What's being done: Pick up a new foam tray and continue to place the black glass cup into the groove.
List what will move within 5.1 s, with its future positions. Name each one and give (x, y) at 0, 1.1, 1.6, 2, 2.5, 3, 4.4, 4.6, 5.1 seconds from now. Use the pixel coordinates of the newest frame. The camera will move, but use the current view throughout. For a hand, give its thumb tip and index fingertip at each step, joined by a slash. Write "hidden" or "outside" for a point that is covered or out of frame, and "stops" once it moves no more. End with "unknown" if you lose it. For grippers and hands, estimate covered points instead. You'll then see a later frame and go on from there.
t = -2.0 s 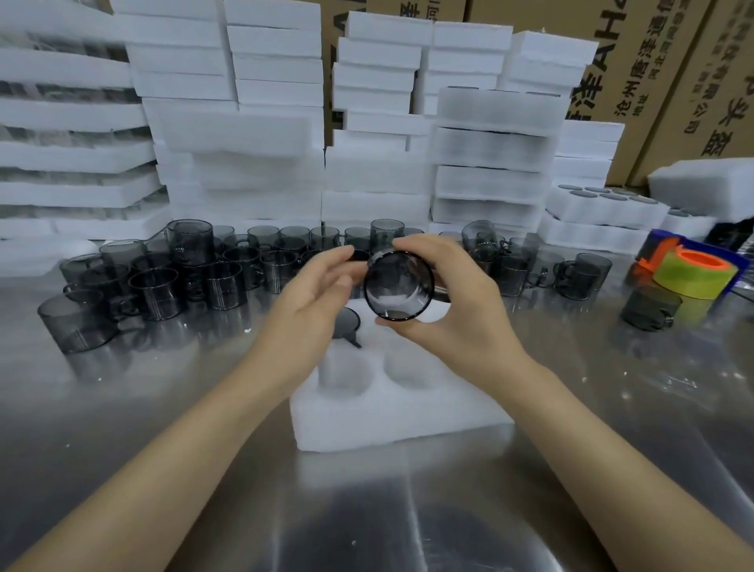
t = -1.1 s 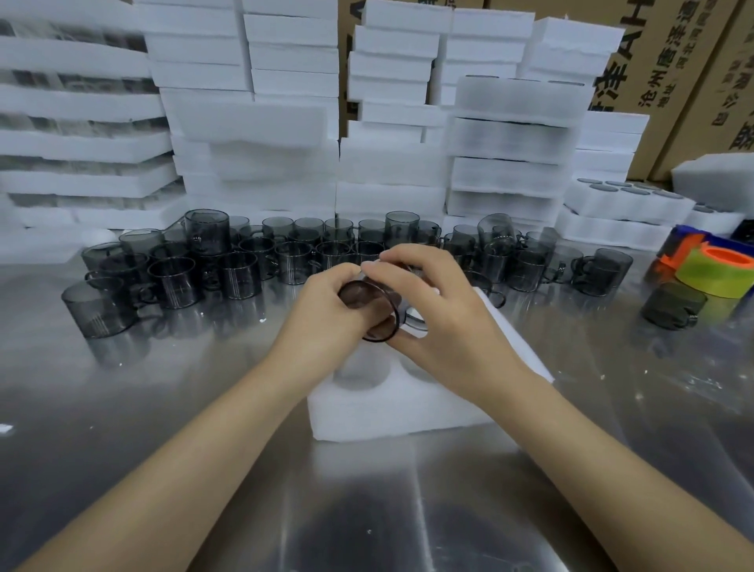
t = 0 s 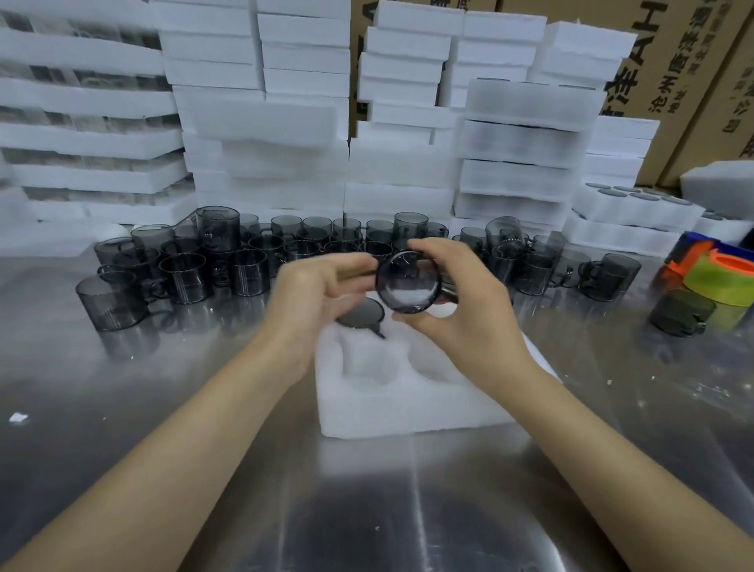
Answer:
black glass cup: (409, 281) (419, 295) (411, 310) (419, 310) stops
black glass cup: (681, 313) (681, 313) (681, 313) (681, 313) (693, 319) (433, 237) (374, 315) stops
left hand: (346, 291)/(376, 264) (343, 281)/(369, 292) (336, 290)/(367, 296) (336, 291)/(365, 298) (335, 289)/(364, 300) (395, 307)/(365, 230) (361, 292)/(381, 284) (356, 294)/(382, 284) (376, 306)/(386, 277)
right hand: (396, 312)/(407, 243) (401, 296)/(416, 249) (386, 317)/(388, 279) (419, 285)/(410, 273) (642, 312)/(665, 304) (427, 265)/(420, 253) (382, 338)/(377, 266) (384, 336)/(377, 267) (387, 334)/(380, 268)

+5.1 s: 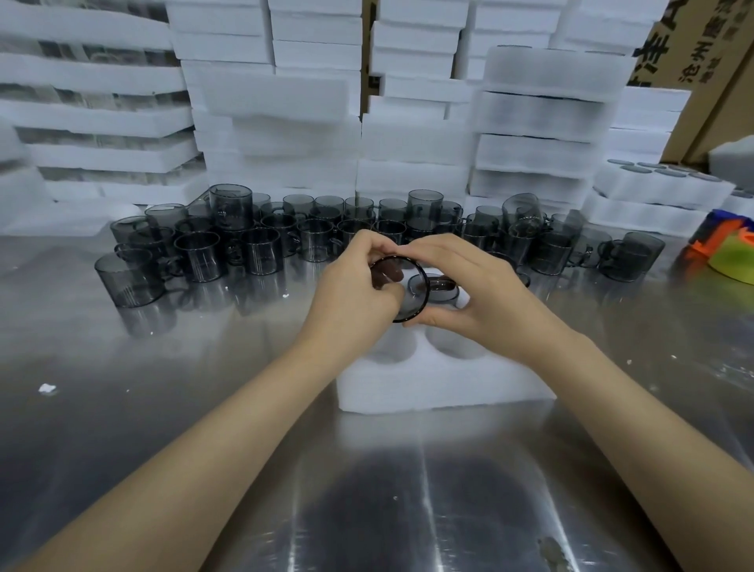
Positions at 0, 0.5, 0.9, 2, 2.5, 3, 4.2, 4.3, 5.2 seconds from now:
black glass cup: (397, 288) (400, 278) (405, 275) (409, 271) (414, 263) (416, 266) (492, 272) (492, 274) (488, 283)
left hand: (392, 283)/(403, 253) (382, 220)/(395, 224) (291, 272)/(301, 245) (306, 281)/(340, 255) (353, 226)/(379, 224) (364, 215)/(395, 223) (345, 277)/(360, 259) (344, 276)/(360, 259) (342, 274)/(369, 266)
right hand: (404, 311)/(396, 244) (407, 308)/(404, 240) (409, 304)/(408, 237) (415, 297)/(415, 232) (411, 295)/(417, 229) (412, 290)/(420, 225) (474, 268)/(479, 238) (474, 273)/(477, 242) (466, 294)/(455, 265)

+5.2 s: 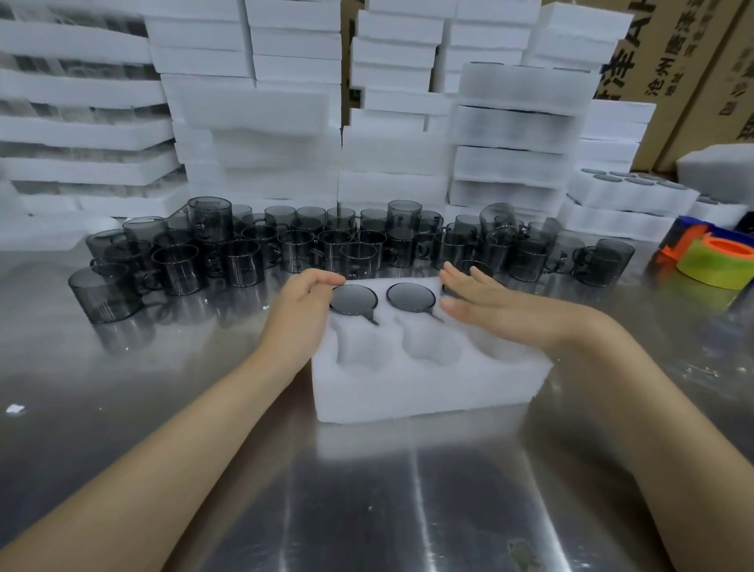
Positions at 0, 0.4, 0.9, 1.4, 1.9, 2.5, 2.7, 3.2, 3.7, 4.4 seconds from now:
white foam tray with six grooves: (428, 349) (428, 348) (413, 336) (399, 334) stops
black glass cup: (474, 270) (478, 271) (486, 231) (398, 274) (396, 279) (390, 284) (390, 284) (375, 292) (361, 294) (358, 302)
left hand: (320, 286)/(347, 277) (337, 291)/(321, 269) (322, 285)/(318, 255) (374, 239)/(390, 236) (356, 235)/(389, 237) (344, 222)/(365, 215) (339, 221)/(361, 216) (383, 300)/(392, 260) (367, 303)/(384, 273) (358, 297)/(390, 270)
right hand: (440, 303)/(432, 274) (475, 300)/(471, 272) (480, 258)/(484, 248) (403, 293)/(414, 228) (401, 297)/(407, 239) (396, 300)/(404, 245) (396, 301)/(401, 245) (390, 306)/(386, 256) (372, 303)/(372, 258) (362, 314)/(358, 264)

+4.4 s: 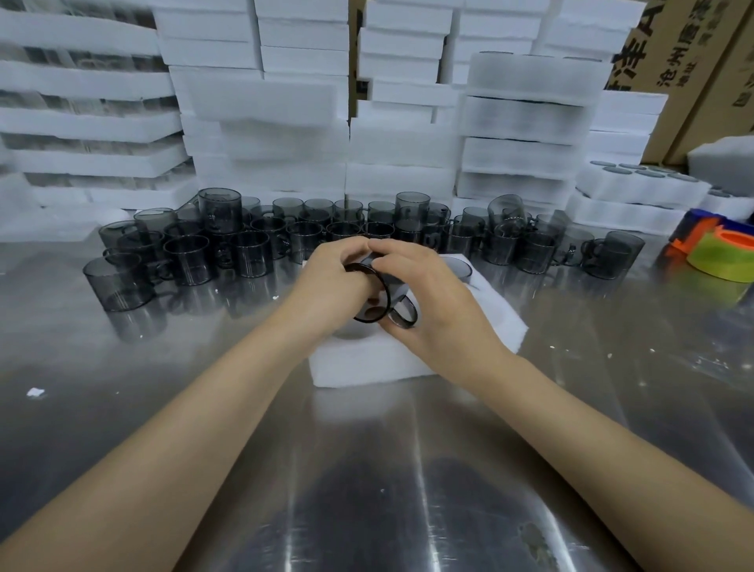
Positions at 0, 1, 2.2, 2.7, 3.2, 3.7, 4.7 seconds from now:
black glass cup: (370, 290) (412, 255) (395, 265) (399, 261) (420, 247) (412, 262) (414, 267)
left hand: (368, 286)/(400, 260) (310, 213)/(317, 232) (329, 216)/(365, 223) (342, 238)/(346, 231) (408, 252)/(400, 207) (397, 251)/(396, 228) (409, 271)/(416, 251)
right hand: (372, 303)/(370, 252) (394, 282)/(436, 224) (387, 296)/(407, 234) (388, 295)/(413, 231) (440, 251)/(400, 234) (432, 259)/(394, 242) (436, 238)/(394, 257)

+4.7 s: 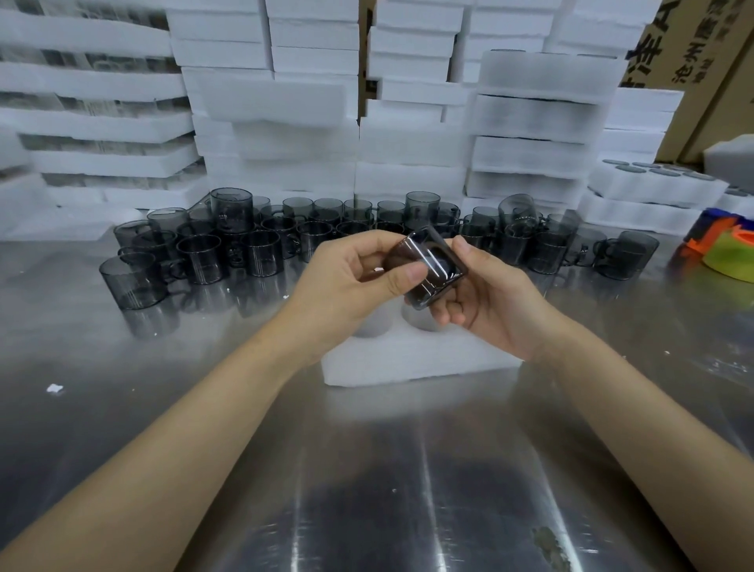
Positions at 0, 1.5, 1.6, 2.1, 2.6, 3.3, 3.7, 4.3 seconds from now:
black glass cup: (425, 267) (386, 263) (383, 271) (375, 301) (369, 305) (361, 310) stops
black glass cup: (547, 252) (547, 252) (547, 252) (547, 252) (547, 252) (547, 252) (548, 255) (496, 196)
left hand: (422, 271)/(429, 251) (385, 248)/(397, 221) (399, 272)/(392, 257) (426, 301)/(372, 300) (411, 284)/(384, 321) (373, 279)/(353, 267) (370, 279)/(361, 273) (376, 276)/(366, 253)
right hand: (449, 238)/(406, 257) (409, 271)/(420, 238) (413, 278)/(409, 241) (408, 311)/(376, 259) (398, 316)/(383, 300) (557, 275)/(572, 245) (531, 273)/(547, 243) (472, 221)/(494, 211)

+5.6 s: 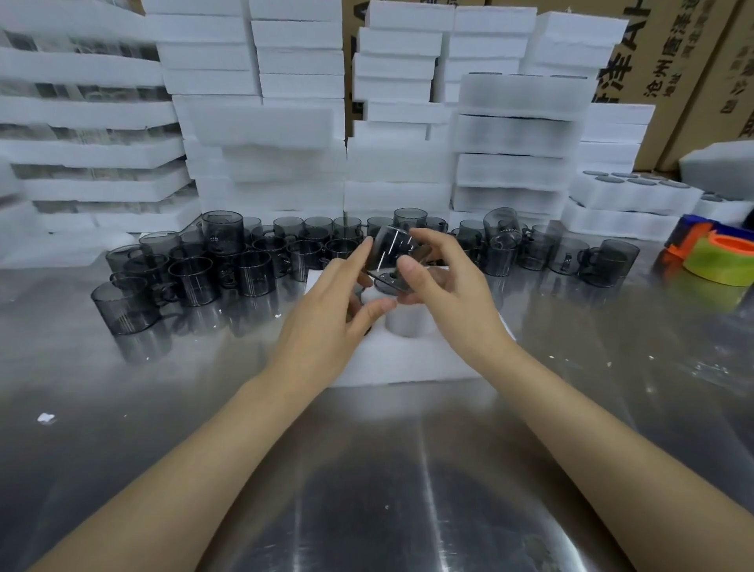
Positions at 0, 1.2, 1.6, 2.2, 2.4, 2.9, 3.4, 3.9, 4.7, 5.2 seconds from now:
black glass cup: (396, 259) (407, 319) stops
black glass cup: (223, 232) (223, 232) (223, 232) (219, 228) (225, 228) (366, 223) (414, 277) (458, 256) (462, 304) (466, 317)
left hand: (394, 298)/(371, 230) (324, 269)/(345, 253) (275, 291)/(265, 250) (237, 221)/(221, 199) (228, 225)/(230, 215) (343, 258)/(367, 243) (402, 302)/(385, 238) (387, 287)/(374, 241) (358, 281)/(372, 281) (334, 275)/(356, 271)
right hand: (400, 258)/(407, 227) (367, 363)/(364, 286) (379, 312)/(375, 268) (372, 317)/(361, 291) (373, 317)/(361, 291) (403, 289)/(422, 222) (393, 308)/(406, 237) (423, 266)/(441, 221) (427, 291)/(426, 266) (464, 247)/(462, 212)

